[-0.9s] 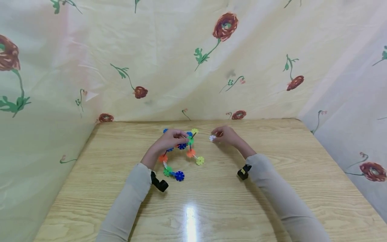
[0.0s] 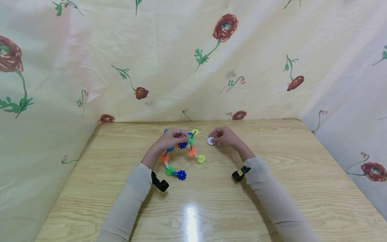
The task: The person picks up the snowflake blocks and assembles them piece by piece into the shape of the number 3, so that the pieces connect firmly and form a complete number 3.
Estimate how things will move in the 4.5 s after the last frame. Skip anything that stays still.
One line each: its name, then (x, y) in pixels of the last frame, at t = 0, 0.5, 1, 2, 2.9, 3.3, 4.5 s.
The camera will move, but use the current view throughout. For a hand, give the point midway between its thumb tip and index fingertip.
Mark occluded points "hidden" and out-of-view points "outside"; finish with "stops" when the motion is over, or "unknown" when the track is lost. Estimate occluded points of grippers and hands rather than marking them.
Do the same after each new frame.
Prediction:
white snowflake block: (210, 141) (206, 131) (205, 126) (199, 130) (201, 133) (200, 133) (197, 136)
right hand: (217, 139) (213, 130) (213, 125) (206, 128) (206, 129) (206, 130) (203, 133)

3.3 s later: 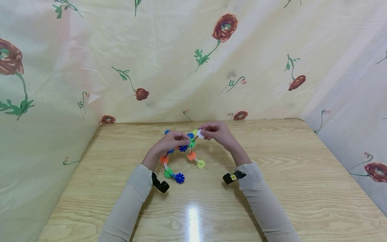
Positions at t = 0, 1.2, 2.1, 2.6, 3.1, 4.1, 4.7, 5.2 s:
multicolored snowflake block assembly: (183, 148) (182, 153) (180, 154) (180, 154) (180, 154) (181, 157) (181, 159) (181, 162)
white snowflake block: (201, 134) (198, 137) (197, 138) (197, 138) (196, 138) (196, 141) (194, 143) (194, 145)
left hand: (196, 142) (200, 144) (199, 145) (199, 145) (199, 145) (199, 146) (198, 148) (199, 150)
right hand: (206, 131) (204, 134) (203, 135) (203, 136) (202, 136) (201, 138) (200, 141) (199, 143)

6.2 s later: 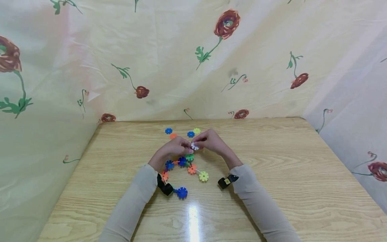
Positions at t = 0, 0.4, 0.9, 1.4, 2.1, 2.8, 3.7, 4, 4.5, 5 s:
yellow snowflake block: (197, 130) (197, 130) (197, 130) (197, 130) (198, 133) (202, 141) (198, 144) stops
left hand: (200, 152) (200, 148) (198, 147) stops
right hand: (199, 143) (199, 142) (207, 135) (209, 133) (204, 134) (209, 140) (206, 145) (204, 143) stops

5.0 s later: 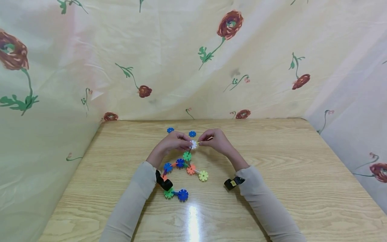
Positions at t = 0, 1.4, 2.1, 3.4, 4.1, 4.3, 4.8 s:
blue snowflake block: (192, 134) (192, 134) (192, 134) (197, 139) (202, 139) (200, 140) (198, 141)

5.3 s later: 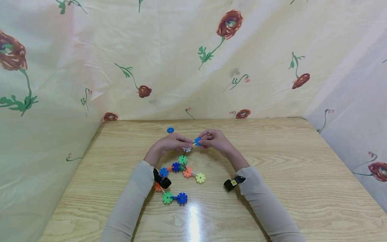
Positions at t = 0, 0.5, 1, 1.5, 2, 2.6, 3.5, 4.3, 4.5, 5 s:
multicolored snowflake block assembly: (176, 167) (175, 167) (175, 168) (176, 168) (176, 168) (174, 169) (165, 173) (166, 171) stops
white snowflake block: (187, 148) (187, 147) (187, 148) (187, 148) (186, 149) (183, 148) (172, 151) (172, 149) (174, 148) (175, 147)
yellow snowflake block: (193, 145) (193, 145) (193, 146) (192, 145) (192, 146) (188, 145) (177, 147) (178, 145) (178, 145) (182, 144)
blue snowflake block: (198, 141) (198, 141) (198, 142) (197, 143) (197, 143) (193, 142) (181, 144) (182, 141) (183, 141) (187, 140)
orange snowflake block: hidden hidden hidden hidden hidden hidden (174, 137) (185, 135) (189, 135) (196, 141)
left hand: (199, 145) (198, 144) (199, 145) (199, 145) (198, 144) (195, 143) (183, 146) (185, 141) (186, 141) (190, 139)
right hand: (205, 140) (205, 139) (205, 141) (204, 141) (203, 140) (204, 138) (184, 136) (189, 136) (192, 137) (202, 141)

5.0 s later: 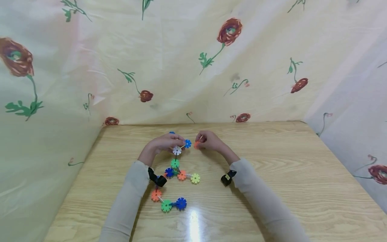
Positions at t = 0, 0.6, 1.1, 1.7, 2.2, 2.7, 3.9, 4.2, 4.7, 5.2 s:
orange snowflake block: (197, 145) (196, 143) (195, 144) (194, 144) (194, 145) (193, 144) (192, 145) (192, 144) (191, 145) (188, 145)

